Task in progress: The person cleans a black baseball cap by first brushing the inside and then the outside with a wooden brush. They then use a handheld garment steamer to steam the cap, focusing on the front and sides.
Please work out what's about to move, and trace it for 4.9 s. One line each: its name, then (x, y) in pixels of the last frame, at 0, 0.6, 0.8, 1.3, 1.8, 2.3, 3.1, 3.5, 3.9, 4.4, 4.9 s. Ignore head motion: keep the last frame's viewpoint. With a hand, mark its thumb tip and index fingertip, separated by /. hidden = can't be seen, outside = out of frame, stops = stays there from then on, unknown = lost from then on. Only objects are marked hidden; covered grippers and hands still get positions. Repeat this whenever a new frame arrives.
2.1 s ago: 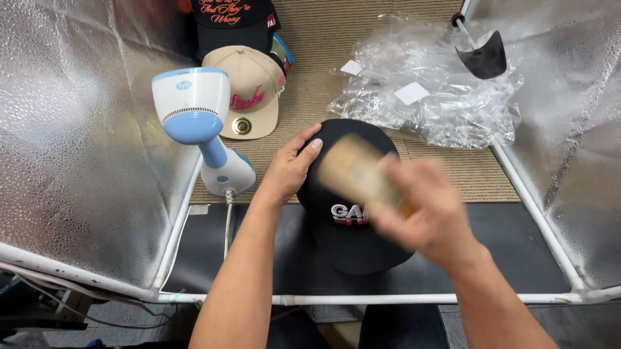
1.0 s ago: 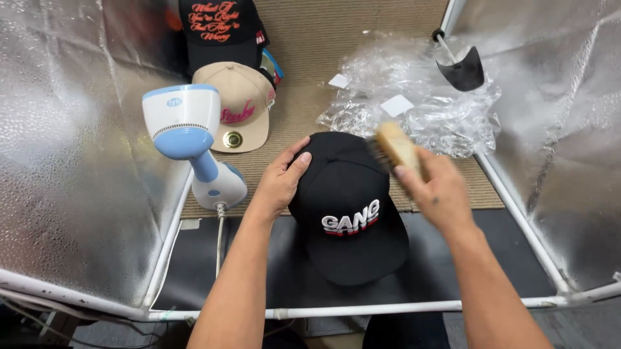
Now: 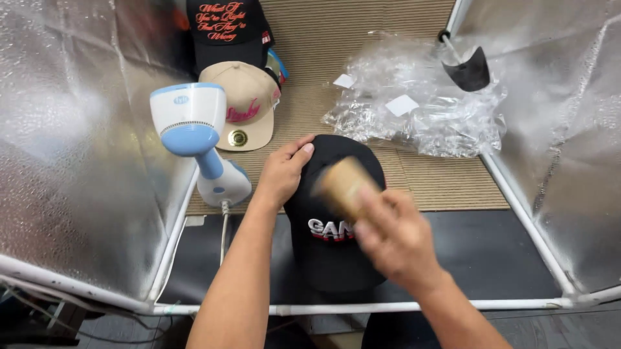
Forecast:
black GANG baseball cap: (338, 211) (341, 210) (340, 209) (339, 209) (341, 216) (339, 214) (339, 210) (339, 209) (340, 213) (342, 213) (351, 198)
wooden bristle brush: (353, 194) (417, 177) (328, 268) (433, 206) (347, 167) (394, 195) (395, 184) (426, 179) (433, 180) stops
left hand: (311, 144)/(313, 134) (311, 146)/(315, 136) (311, 147)/(315, 137) (311, 148)/(315, 135) (313, 149)/(317, 138) (341, 205)/(305, 171) (349, 215)/(307, 175) (317, 212)/(281, 180) (276, 160)/(279, 162) (286, 169)/(295, 170) (278, 174)/(284, 162)
right hand: (365, 223)/(359, 219) (414, 193)/(428, 171) (339, 293)/(332, 274) (436, 227)/(441, 204) (351, 183)/(352, 166) (398, 190)/(397, 185) (406, 178)/(397, 185) (446, 173)/(450, 187) (392, 158)/(383, 162) (383, 161)/(377, 167) (368, 135)/(355, 133)

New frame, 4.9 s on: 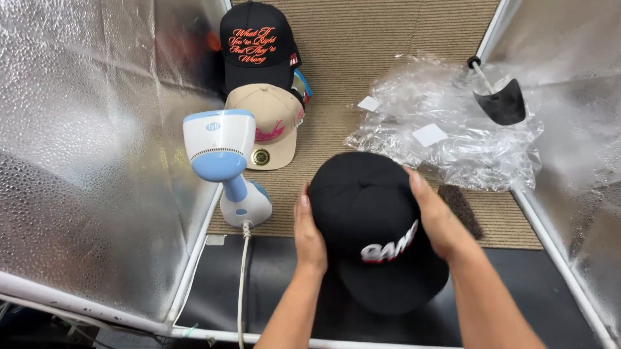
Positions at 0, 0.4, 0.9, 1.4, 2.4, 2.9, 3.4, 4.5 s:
black GANG baseball cap: (375, 229) (360, 190) (367, 187) (365, 190) (361, 200) stops
white and blue handheld garment steamer: (232, 180) (232, 180) (232, 180) (252, 177) (253, 157) (291, 124) (295, 124) (300, 118)
left hand: (301, 199)/(306, 184) (321, 207)/(297, 196) (259, 199)/(217, 193) (262, 171)/(240, 154) (290, 156)/(271, 136) (314, 136)/(309, 124) (315, 135)/(315, 130) (322, 131)/(319, 132)
right hand: (398, 170)/(382, 162) (371, 132)/(363, 135) (374, 142)/(377, 130) (377, 158)/(391, 126) (377, 158)/(377, 149) (380, 158)/(377, 147) (389, 158)/(381, 151) (389, 159)/(382, 152)

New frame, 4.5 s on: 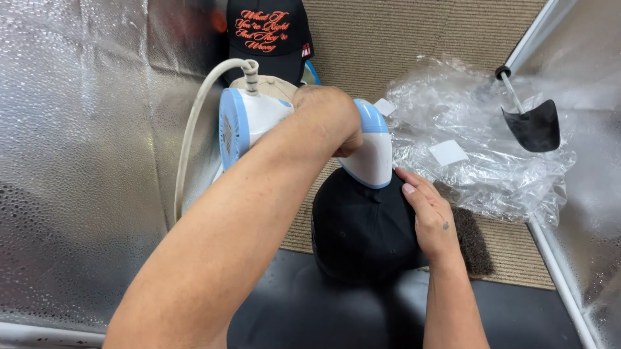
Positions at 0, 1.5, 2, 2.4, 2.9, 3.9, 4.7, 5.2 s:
white and blue handheld garment steamer: (310, 130) (347, 131) (305, 131) (347, 129) (247, 163) (259, 168) (345, 133) (254, 158)
left hand: (333, 146)/(330, 145) (369, 148)/(365, 138) (326, 154)/(321, 141) (367, 149)/(362, 144) (278, 173)/(272, 158) (291, 167)/(280, 157) (369, 140)/(368, 142) (281, 167)/(275, 152)
right hand: (405, 184)/(397, 174) (428, 182)/(410, 171) (429, 177)/(407, 169) (440, 183)/(407, 173) (437, 181)/(407, 170) (426, 179)/(401, 173) (434, 180)/(405, 173) (432, 178)/(401, 170)

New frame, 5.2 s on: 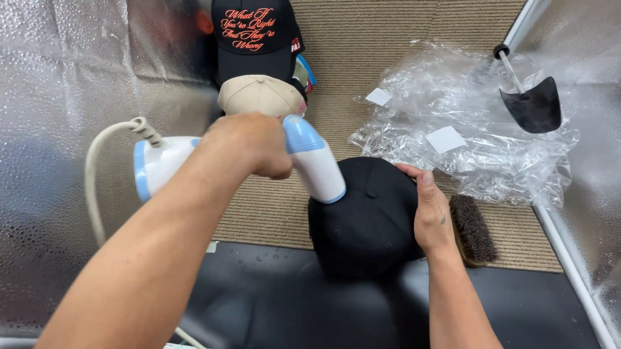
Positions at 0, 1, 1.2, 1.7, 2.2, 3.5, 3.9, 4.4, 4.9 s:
black GANG baseball cap: (365, 217) (368, 218) (369, 219) (379, 226) stops
white and blue handheld garment steamer: (245, 160) (228, 223) (241, 228) (291, 264) (300, 278) (327, 348) (332, 348) (318, 333) (320, 337)
left hand: (273, 166)/(268, 151) (252, 215)/(236, 193) (264, 208)/(251, 198) (301, 236)/(309, 241) (309, 249)/(308, 246) (330, 319)/(330, 317) (337, 321)/(336, 316) (317, 303)/(319, 307) (326, 312)/(326, 310)
right hand: (426, 167)/(397, 161) (418, 174)/(396, 162) (433, 209)/(437, 190) (440, 222)/(446, 193) (427, 205)/(413, 180) (369, 176)/(377, 163) stops

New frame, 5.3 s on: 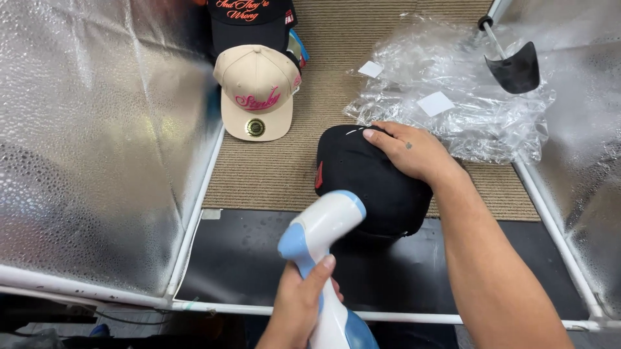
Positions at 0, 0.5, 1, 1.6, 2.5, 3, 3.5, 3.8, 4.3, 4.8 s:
white and blue handheld garment steamer: (322, 281) (293, 246) (264, 199) (312, 185) (349, 190) (286, 211) (349, 193) (274, 211) (334, 194) (281, 147)
left hand: (329, 257)/(325, 260) (297, 215)/(298, 227) (302, 200)/(272, 169) (345, 174)/(342, 160) (382, 195)/(384, 193) (316, 198)/(322, 197) (390, 187)/(397, 189) (324, 217)/(315, 190) (377, 177)/(380, 177) (320, 149)/(307, 130)
right hand: (369, 131)/(375, 127) (370, 135)/(374, 126) (368, 127)/(374, 126) (379, 127)/(371, 130) (388, 131)/(375, 126) (382, 133)/(372, 126) (391, 135)/(375, 126) (391, 135)/(373, 128) (391, 135)/(376, 128) (385, 133)/(375, 130)

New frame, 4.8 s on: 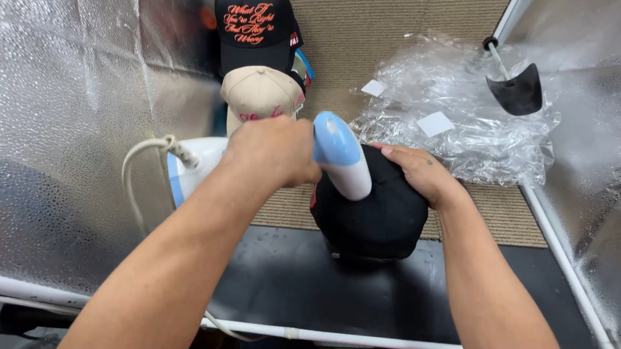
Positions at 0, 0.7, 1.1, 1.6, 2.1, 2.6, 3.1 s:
white and blue handheld garment steamer: (272, 163) (292, 212) (261, 219) (254, 261) (296, 292) (303, 292) (284, 308)
left hand: (309, 165)/(298, 147) (328, 215)/(325, 194) (307, 221)/(279, 192) (288, 255)/(266, 225) (317, 273)/(310, 266) (317, 269)/(318, 279) (286, 293)/(299, 317)
right hand: (380, 149)/(371, 146) (382, 152)/(373, 143) (380, 150)/(374, 145) (378, 149)/(373, 147) (371, 168)/(379, 146) (371, 168)/(381, 148) (401, 160)/(402, 150)

